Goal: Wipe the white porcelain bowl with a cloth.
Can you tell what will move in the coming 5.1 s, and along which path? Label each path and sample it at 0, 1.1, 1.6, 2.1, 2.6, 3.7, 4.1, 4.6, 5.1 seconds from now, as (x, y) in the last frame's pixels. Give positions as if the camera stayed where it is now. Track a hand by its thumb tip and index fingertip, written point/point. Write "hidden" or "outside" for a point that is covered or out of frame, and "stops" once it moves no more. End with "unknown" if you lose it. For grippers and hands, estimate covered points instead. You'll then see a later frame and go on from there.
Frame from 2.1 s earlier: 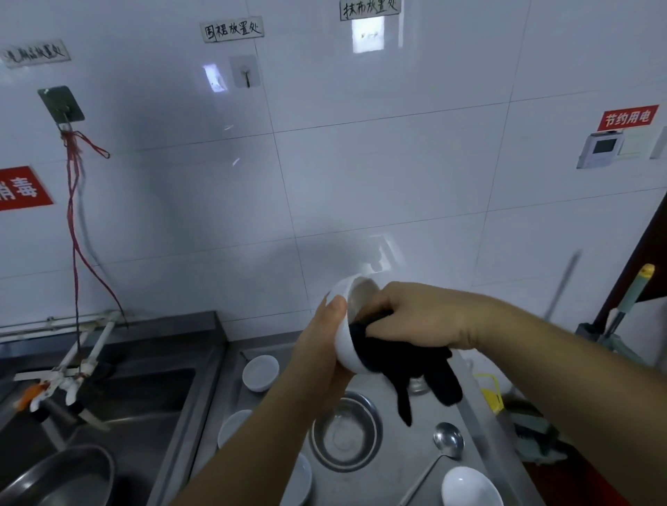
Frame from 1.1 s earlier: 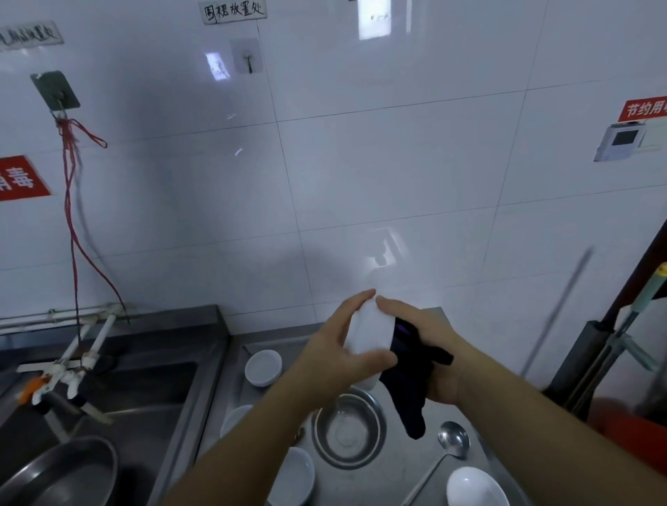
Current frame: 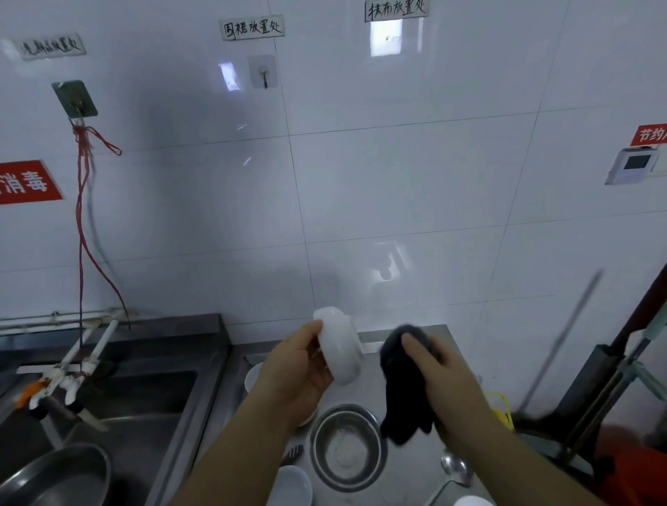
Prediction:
dark cloth: (404, 384) (405, 326) (404, 340) (399, 337) (397, 339) (427, 451) (445, 439) (438, 411) (443, 423)
white porcelain bowl: (339, 344) (373, 328) (378, 324) (375, 316) (366, 308) (391, 413) (408, 419) (407, 406) (414, 420)
left hand: (319, 325)/(334, 324) (361, 319)/(375, 309) (368, 329)/(380, 316) (372, 340)/(382, 336) (374, 348)/(364, 349) (360, 404)/(368, 398) (385, 416)/(388, 412) (386, 412)/(387, 404) (394, 426)/(398, 417)
right hand: (399, 335)/(397, 336) (394, 288)/(371, 295) (403, 294)/(376, 313) (403, 300)/(386, 328) (403, 305)/(383, 327) (416, 418)/(426, 417) (437, 421)/(443, 418) (431, 404)/(435, 397) (436, 414)/(440, 407)

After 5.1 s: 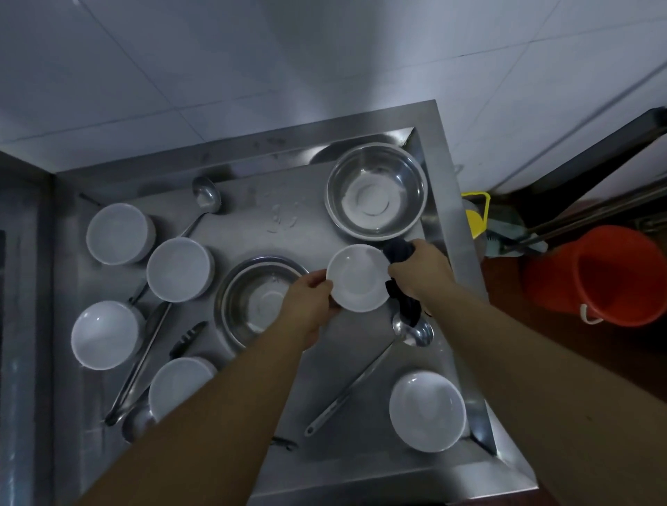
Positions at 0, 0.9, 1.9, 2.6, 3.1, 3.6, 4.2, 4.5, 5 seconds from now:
dark cloth: (401, 280) (481, 336) (343, 450) hidden hidden hidden hidden hidden hidden
white porcelain bowl: (427, 410) (432, 415) (280, 417) hidden hidden hidden hidden hidden hidden
left hand: (331, 288)/(337, 275) (399, 399)/(389, 386) (271, 413)/(284, 397) unknown
right hand: (394, 268)/(401, 256) (472, 334)/(486, 333) (353, 428)/(347, 410) unknown

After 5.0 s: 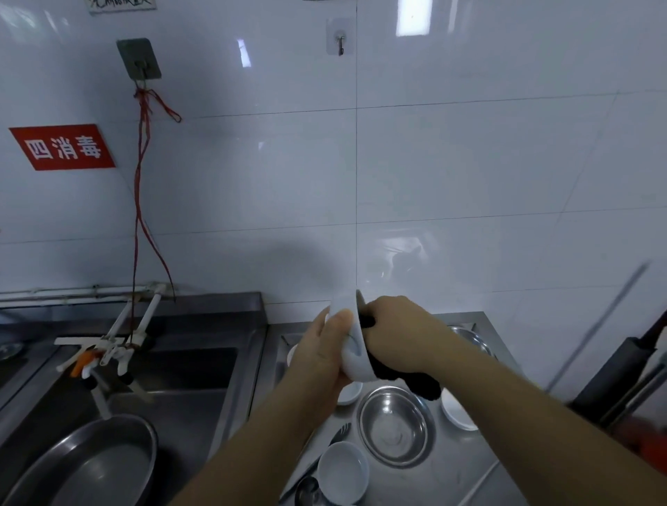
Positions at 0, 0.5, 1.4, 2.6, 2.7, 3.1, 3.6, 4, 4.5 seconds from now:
dark cloth: (398, 370) (394, 358) (395, 378) (404, 319) (405, 343) (410, 328) (410, 337) (404, 356) (408, 357)
white porcelain bowl: (352, 337) (364, 348) (374, 315) (375, 337) (375, 332) (380, 337) (383, 331) (385, 323) (386, 321)
left hand: (354, 309)/(357, 308) (377, 341)/(369, 312) (341, 327)/(363, 323) (363, 337)/(378, 328) (360, 331)/(376, 322) (364, 317)/(378, 311) (367, 329)/(384, 310) (381, 354)/(391, 338) (385, 355)/(385, 360)
right hand: (349, 325)/(364, 339) (380, 316)/(353, 329) (418, 308)/(382, 315) (405, 289)/(379, 297) (407, 300)/(383, 304) (408, 293)/(384, 298) (410, 297)/(394, 303) (404, 314)/(390, 327) (408, 314)/(388, 324)

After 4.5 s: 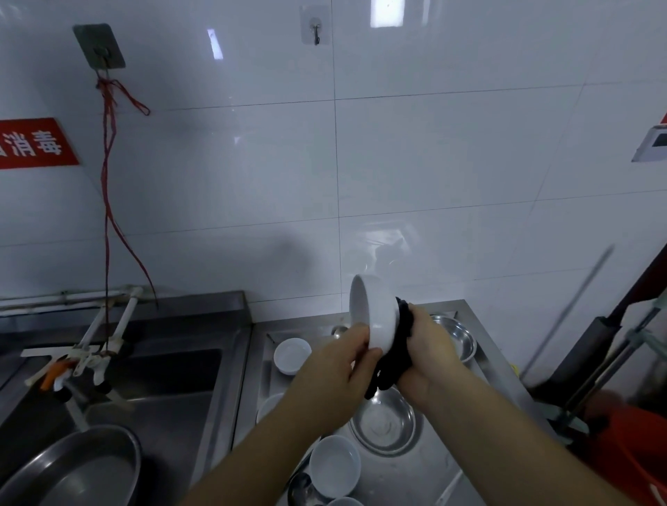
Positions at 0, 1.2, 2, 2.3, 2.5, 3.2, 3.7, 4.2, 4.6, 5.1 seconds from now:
dark cloth: (396, 348) (445, 396) (501, 380) (494, 375) (486, 375) (479, 364) (433, 379) (379, 470) (381, 500) (395, 460)
white porcelain bowl: (373, 314) (412, 360) (461, 375) (458, 378) (455, 384) stops
white porcelain bowl: (344, 503) (344, 503) (344, 503) (344, 503) (344, 503) (344, 503) (344, 503) outside outside (353, 501)
left hand: (374, 348)/(373, 353) (381, 356)/(385, 348) (441, 371)/(439, 365) (438, 376)/(435, 373) (435, 382)/(434, 377) (431, 384)/(424, 381) (386, 425)/(380, 418) outside outside outside
right hand: (395, 305)/(374, 316) (439, 357)/(439, 358) (488, 371)/(489, 364) (486, 374)/(486, 369) (481, 377)/(480, 372) (477, 373)/(481, 367) (439, 386)/(438, 382) (387, 481)/(388, 474) outside/(390, 500) (383, 454)/(385, 446)

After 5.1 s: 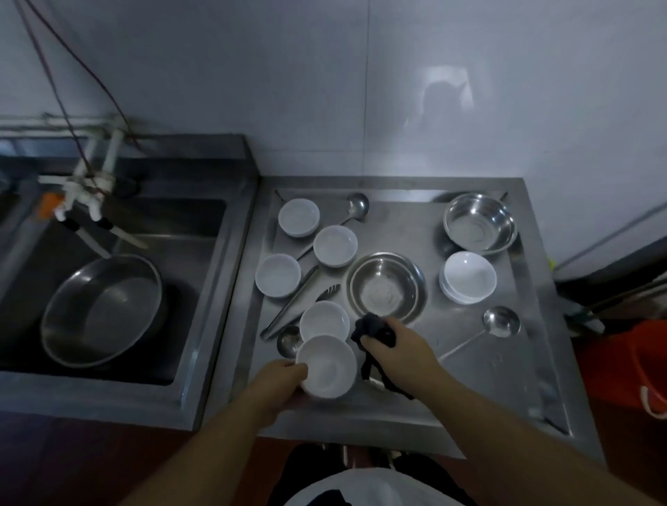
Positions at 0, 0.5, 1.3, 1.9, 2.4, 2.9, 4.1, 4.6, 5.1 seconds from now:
dark cloth: (375, 342) (352, 216) (301, 143) (339, 205) (353, 138) (388, 207) (374, 206) (392, 210) (400, 177)
white porcelain bowl: (326, 366) (331, 238) (275, 158) (284, 149) (306, 141) (301, 123) (309, 160) (349, 128) (291, 129)
left hand: (304, 378)/(309, 377) (338, 237)/(357, 236) (255, 95)/(339, 133) (267, 79)/(353, 148) (314, 76)/(354, 101) (291, 57)/(369, 108) (340, 181)/(328, 81) (307, 165)/(345, 180) (277, 104)/(304, 100)
right hand: (363, 336)/(369, 327) (346, 233)/(344, 198) (317, 169)/(259, 119) (308, 145)/(306, 156) (362, 69)/(328, 93) (349, 137)/(366, 166) (346, 72)/(316, 126) (407, 93)/(366, 114) (429, 110)/(414, 111)

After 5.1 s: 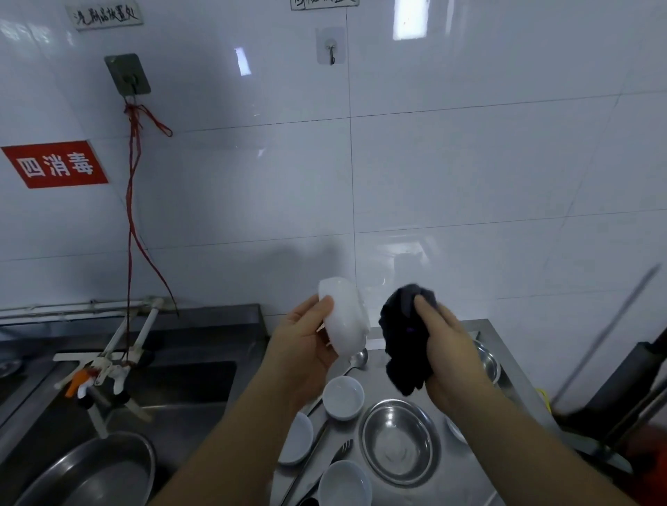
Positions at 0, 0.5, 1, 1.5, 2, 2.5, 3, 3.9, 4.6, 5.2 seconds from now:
dark cloth: (405, 336) (372, 307) (407, 323) (395, 320) (409, 340) (407, 355) (392, 361) (391, 443) (524, 427) (514, 390)
white porcelain bowl: (343, 316) (366, 359) (387, 323) (368, 329) (382, 323) (396, 317) (363, 318) (375, 389) (479, 404) (480, 395)
left hand: (329, 301)/(339, 294) (366, 334)/(380, 317) (377, 339)/(386, 332) (364, 310)/(375, 294) (368, 308)/(382, 293) (388, 347)/(396, 341) (372, 352)/(372, 352) (340, 378)/(353, 378) (452, 396)/(452, 396) (452, 390)/(452, 387)
right hand: (414, 297)/(405, 297) (362, 310)/(357, 284) (401, 277)/(367, 293) (393, 281)/(379, 280) (408, 286)/(383, 296) (406, 297)/(403, 325) (383, 319)/(364, 333) (398, 385)/(398, 396) (510, 400)/(510, 398) (506, 393)/(508, 388)

